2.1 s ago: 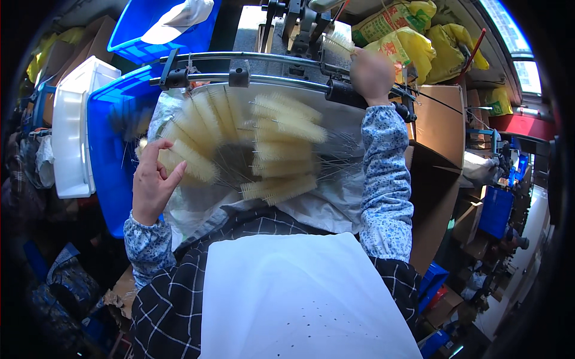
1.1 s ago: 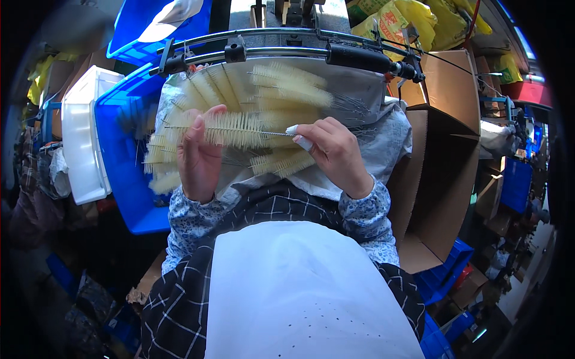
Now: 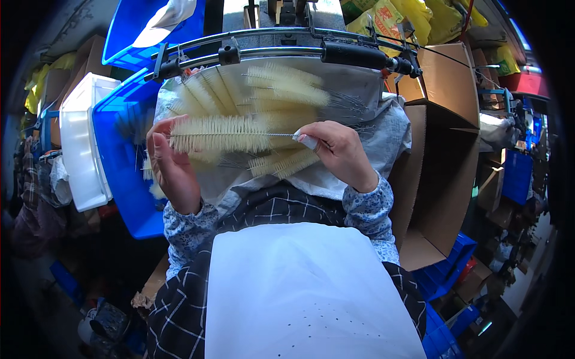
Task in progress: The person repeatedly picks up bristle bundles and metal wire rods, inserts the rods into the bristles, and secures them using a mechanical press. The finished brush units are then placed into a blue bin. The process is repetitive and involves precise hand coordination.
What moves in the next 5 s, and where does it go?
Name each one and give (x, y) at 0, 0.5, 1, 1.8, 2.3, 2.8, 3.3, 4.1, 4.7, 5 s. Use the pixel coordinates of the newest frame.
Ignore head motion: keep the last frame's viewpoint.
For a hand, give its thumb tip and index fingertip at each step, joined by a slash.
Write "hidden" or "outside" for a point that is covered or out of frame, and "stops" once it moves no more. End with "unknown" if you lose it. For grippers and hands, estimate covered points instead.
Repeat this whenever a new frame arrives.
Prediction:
cream bottle brush with wire stem: (225, 135) (237, 140) (293, 120) (332, 18) (329, 12) (333, 13) (314, 9) (293, 8) (325, 10) (343, 10)
cream bottle brush with wire stem: hidden hidden (195, 142) (195, 142) (182, 153) (142, 160) (135, 169) (157, 158) (185, 140) (167, 129)
sliding machine carriage with black grip: (354, 56) (354, 56) (354, 56) (354, 56) (354, 56) (347, 55) (325, 52) (305, 54) (339, 57) (358, 57)
left hand: (148, 140)/(167, 116) (185, 134)/(191, 139) (186, 141)/(182, 137) (190, 144)/(172, 129) (157, 161)/(135, 147) (95, 181)/(84, 162) (91, 189)/(80, 172) (114, 174)/(99, 148) (133, 147)/(122, 124) (115, 141)/(112, 127)
right hand: (306, 141)/(303, 136) (305, 158)/(302, 126) (317, 121)/(302, 98) (348, 24)/(338, 11) (346, 14)/(337, 3) (360, 27)/(367, 15) (342, 22)/(347, 13) (323, 20)/(328, 12) (355, 25)/(359, 18) (376, 20)/(378, 14)

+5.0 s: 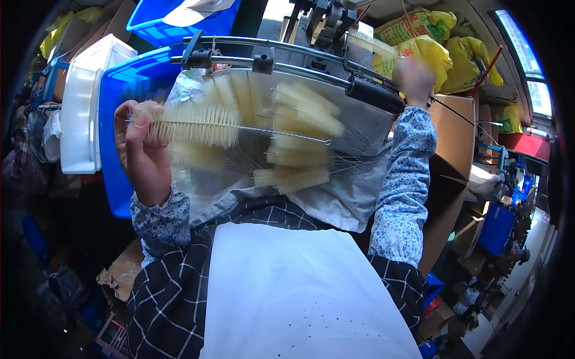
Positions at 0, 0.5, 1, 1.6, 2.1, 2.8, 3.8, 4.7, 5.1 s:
cream bottle brush with wire stem: (373, 46) (322, 123) stops
cream bottle brush with wire stem: (196, 124) (251, 140) (370, 52) (363, 47) (368, 44) (357, 37) (341, 30) (325, 153) (325, 153)
cream bottle brush with wire stem: hidden hidden (197, 157) (202, 162) (145, 157) (154, 161) (174, 157) (253, 147) (313, 98)
sliding machine carriage with black grip: (375, 94) (372, 94) (372, 94) (372, 94) (372, 94) (357, 88) (338, 83) (378, 95) (378, 95)
left hand: (137, 119)/(134, 103) (201, 122)/(199, 108) (185, 145)/(167, 130) (190, 171)/(184, 158) (91, 187)/(79, 172) (98, 188)/(85, 168) (113, 183)/(98, 161) (200, 132)/(203, 114) (193, 153)/(183, 126)
right hand: (401, 65)/(405, 58) (411, 136)/(405, 115) (375, 68)/(372, 52) (372, 58)/(364, 44) (385, 62)/(384, 43) (378, 63)/(384, 53) (364, 55)/(370, 46) (411, 134)/(407, 114) (333, 114)/(328, 96)

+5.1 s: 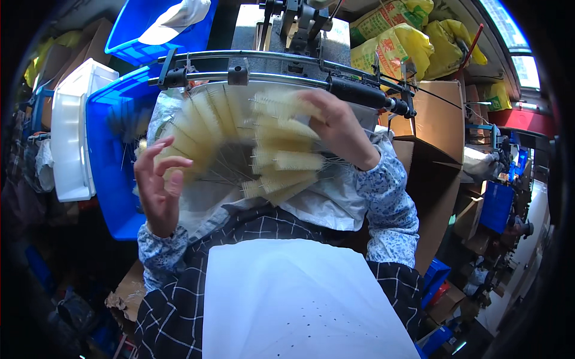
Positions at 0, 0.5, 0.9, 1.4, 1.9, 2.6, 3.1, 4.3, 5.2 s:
cream bottle brush with wire stem: (286, 104) (336, 43) (335, 41) (333, 42) (338, 46) (308, 145) (273, 118) (332, 38) (328, 36)
cream bottle brush with wire stem: hidden hidden hidden (182, 179) (162, 207) (256, 179) (246, 170) (232, 174) (227, 181)
sliding machine carriage with black grip: (358, 93) (358, 93) (358, 93) (358, 93) (358, 93) (358, 93) (358, 93) (358, 93) (336, 86)
pile of cream bottle brushes: (196, 130) (196, 130) (189, 138) (208, 132) stops
left hand: (175, 173)/(162, 148) (142, 193)/(146, 194) (147, 187)/(146, 180) (176, 192)/(163, 170) (121, 208)/(110, 191) (278, 136)/(269, 133) (245, 119)/(241, 119) (232, 143)/(214, 117) (223, 153)/(205, 123)
right hand: (308, 117)/(301, 99) (349, 54)/(342, 42) (349, 52)/(339, 39) (338, 46)/(334, 41) (345, 56)/(343, 45) (315, 137)/(294, 124) (301, 129)/(295, 102) (347, 45)/(338, 35) (355, 57)/(361, 47)

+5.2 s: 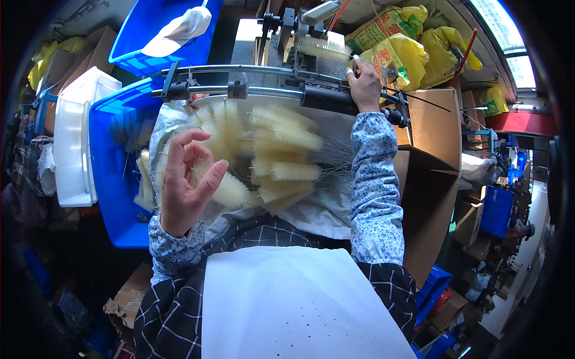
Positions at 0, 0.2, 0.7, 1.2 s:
cream bottle brush with wire stem: (323, 49) (318, 47) (287, 39) (326, 50)
cream bottle brush with wire stem: (226, 189) (206, 192) (191, 201) (179, 198)
sliding machine carriage with black grip: (329, 99) (324, 96) (292, 88) (331, 100)
left hand: (221, 164)/(205, 136) (188, 169)/(170, 137) (146, 177)/(133, 140) (129, 177)/(125, 140)
right hand: (349, 70)/(355, 59) (343, 67)/(348, 57) (314, 59)/(322, 48) (351, 69)/(356, 59)

